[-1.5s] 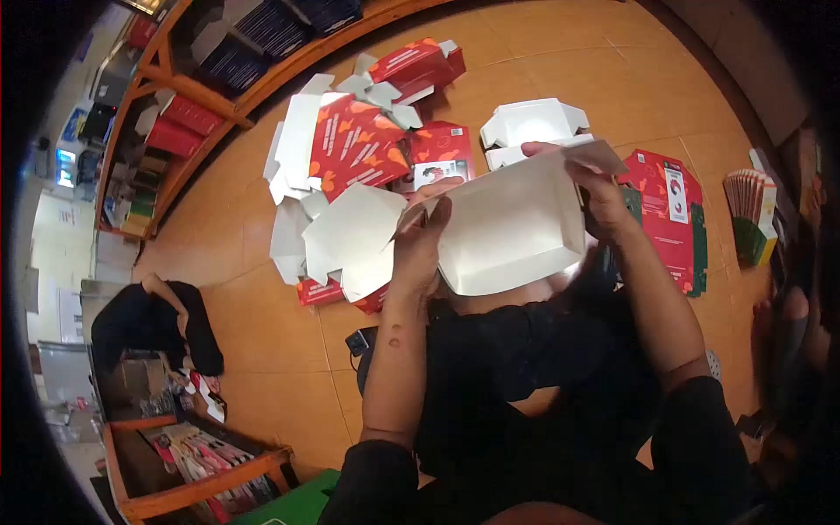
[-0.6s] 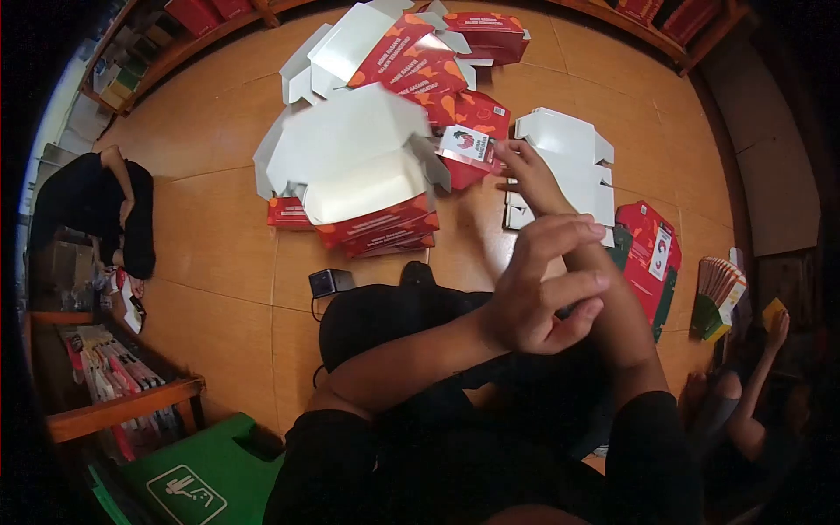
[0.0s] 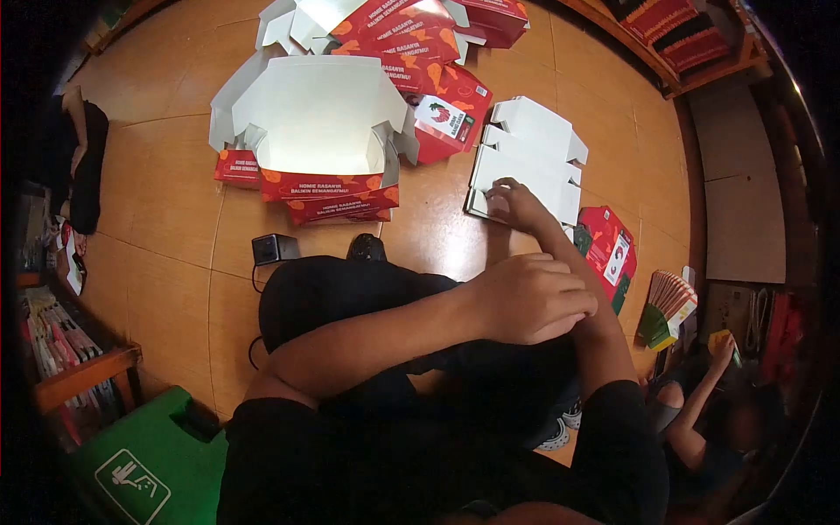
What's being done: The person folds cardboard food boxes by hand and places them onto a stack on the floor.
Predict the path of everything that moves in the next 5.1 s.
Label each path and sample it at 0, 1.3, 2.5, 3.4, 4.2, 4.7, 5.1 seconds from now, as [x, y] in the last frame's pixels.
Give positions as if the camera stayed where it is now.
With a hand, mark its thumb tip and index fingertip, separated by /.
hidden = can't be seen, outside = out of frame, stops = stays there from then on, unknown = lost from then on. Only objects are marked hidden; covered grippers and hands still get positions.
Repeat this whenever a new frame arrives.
red and white cardboard food box: [529, 163] [531, 235] [540, 180] [529, 188] [528, 195] [531, 198] [541, 208]
left hand: [572, 317]/[583, 309] [540, 221]/[539, 234] [526, 167]/[521, 122] [529, 171]/[522, 168] [533, 195]/[520, 186] [532, 202]/[524, 194] [546, 200]/[538, 190]
right hand: [491, 220]/[488, 197] [595, 192]/[582, 192] [601, 193]/[587, 203] [590, 190]/[580, 204] [572, 207]/[569, 215] [567, 216]/[565, 220] [573, 212]/[569, 216]

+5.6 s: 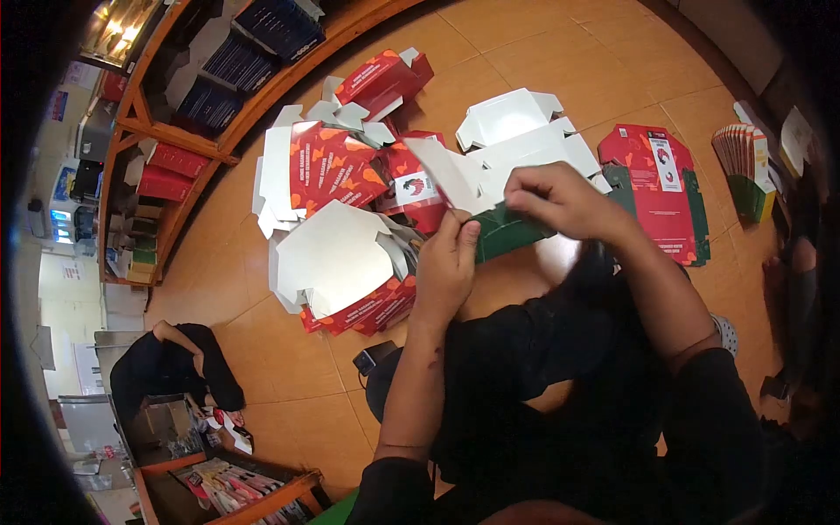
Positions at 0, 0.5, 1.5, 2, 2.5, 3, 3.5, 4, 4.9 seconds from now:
red and white cardboard food box: [483, 210] [517, 230] [537, 245] [540, 252] [541, 253] [542, 250] [480, 193] [472, 197] [473, 195]
left hand: [473, 223]/[471, 226] [447, 228]/[440, 213] [511, 234]/[510, 234] [524, 251]/[511, 248] [525, 254]/[524, 251] [529, 256]/[524, 262] [455, 218]/[449, 210] [454, 228]/[426, 212] [386, 212]/[396, 195]
right hand: [509, 203]/[517, 206] [531, 213]/[545, 209] [546, 237]/[555, 237] [540, 259]/[544, 255] [544, 258]/[548, 253] [548, 248]/[548, 247] [546, 148]/[540, 144] [507, 187]/[495, 155] [537, 158]/[537, 159]

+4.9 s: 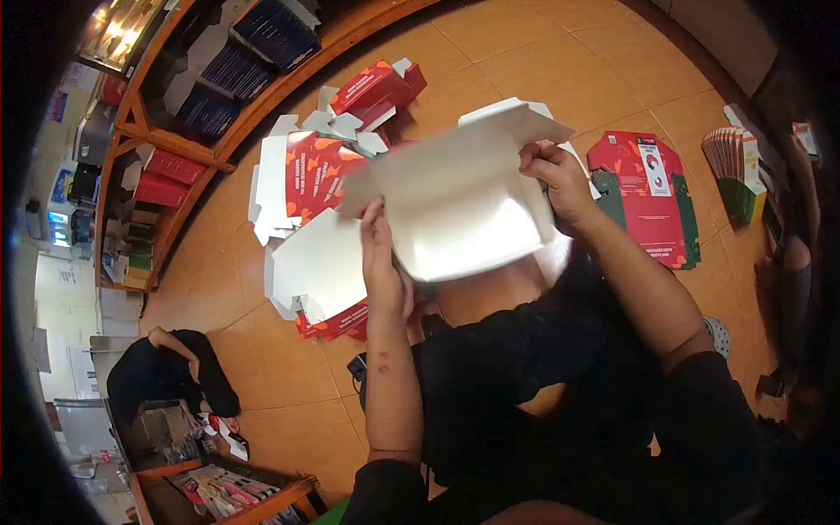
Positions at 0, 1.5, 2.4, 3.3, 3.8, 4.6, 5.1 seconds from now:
red and white cardboard food box: [462, 203] [315, 259] stops
red and white cardboard food box: [512, 110] [514, 168] [435, 198] [494, 250] [449, 179] [447, 222] [453, 221]
left hand: [378, 220]/[388, 204] [515, 294]/[516, 286] [445, 230]/[414, 202] [475, 232]/[494, 237] [434, 252]/[418, 222] [440, 226]/[424, 225] [449, 230]/[445, 229]
right hand: [523, 166]/[523, 167] [515, 242]/[498, 219] [505, 163]/[499, 159] [490, 220]/[491, 212] [524, 137]/[526, 146] [484, 209]/[494, 209] [485, 220]/[492, 217]

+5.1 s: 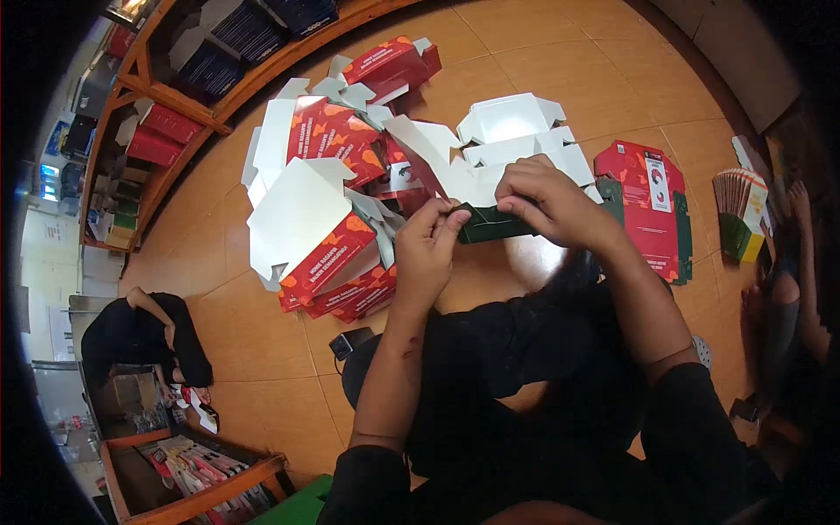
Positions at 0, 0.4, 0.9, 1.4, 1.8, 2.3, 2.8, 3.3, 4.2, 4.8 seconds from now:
red and white cardboard food box: [470, 203] [479, 195] [471, 182] [527, 248] [526, 241] [532, 240] [531, 245] [531, 242] [480, 174] [466, 143]
left hand: [463, 213]/[458, 211] [469, 214]/[464, 206] [409, 200]/[429, 210] [484, 240]/[480, 223] [490, 234]/[493, 234] [499, 233]/[484, 241] [512, 246]/[503, 237] [510, 239]/[504, 239] [457, 216]/[444, 234] [490, 227]/[478, 215]
right hand: [504, 207]/[509, 205] [500, 196]/[509, 191] [556, 204]/[564, 200] [529, 233]/[504, 229] [539, 232]/[538, 227] [523, 235]/[535, 239] [521, 245]/[525, 242] [538, 240]/[520, 226] [514, 184]/[506, 146] [506, 177]/[501, 162]

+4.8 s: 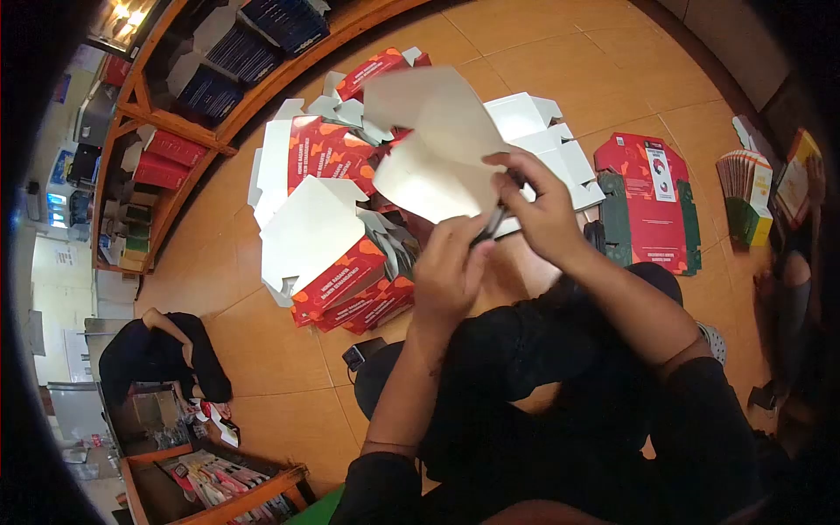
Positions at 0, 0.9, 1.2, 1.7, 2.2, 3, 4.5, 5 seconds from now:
red and white cardboard food box: [444, 157] [474, 219] [465, 202] [307, 195] [303, 224] stops
red and white cardboard food box: [541, 142] [541, 142] [541, 142] [541, 142] [541, 142] [475, 180] [496, 263] [496, 235]
left hand: [482, 235]/[470, 224] [399, 213]/[405, 202] [393, 209]/[397, 197] [466, 344]/[431, 330] [341, 278]/[348, 264] [330, 261]/[343, 247] [497, 231]/[510, 241] [412, 233]/[410, 211]
right hand: [495, 184]/[491, 169] [509, 154]/[503, 159] [511, 173]/[509, 171] [350, 138]/[366, 155] [514, 239]/[499, 216] [513, 233]/[502, 212] [505, 192]/[504, 176] [535, 170]/[542, 165]

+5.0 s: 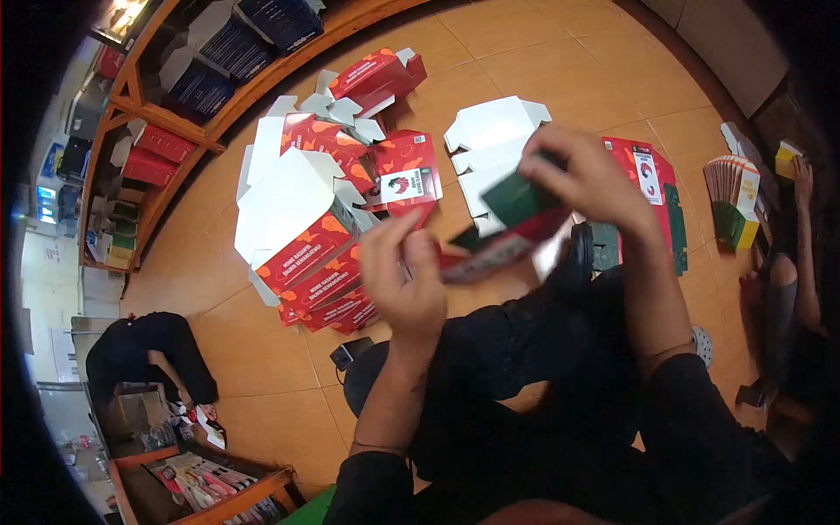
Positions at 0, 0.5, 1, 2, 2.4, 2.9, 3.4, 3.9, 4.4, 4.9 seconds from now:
red and white cardboard food box: [492, 230] [434, 195] [430, 225] [434, 224] [470, 211] [493, 211] [503, 257] [542, 247] [538, 251] [539, 254]
left hand: [406, 229]/[405, 208] [410, 210]/[381, 175] [441, 224]/[428, 227] [457, 235]/[449, 223] [481, 252]/[455, 189] [457, 246]/[425, 189] [471, 244]/[465, 231] [483, 233]/[481, 235] [497, 244]/[492, 237] [502, 249]/[501, 246]
right hand: [527, 170]/[533, 166] [500, 177]/[504, 180] [481, 208]/[486, 205] [473, 222]/[478, 218] [485, 197]/[479, 169] [554, 222]/[544, 197] [510, 243]/[490, 235] [519, 238]/[526, 235] [514, 245]/[513, 239] [516, 243]/[513, 232]

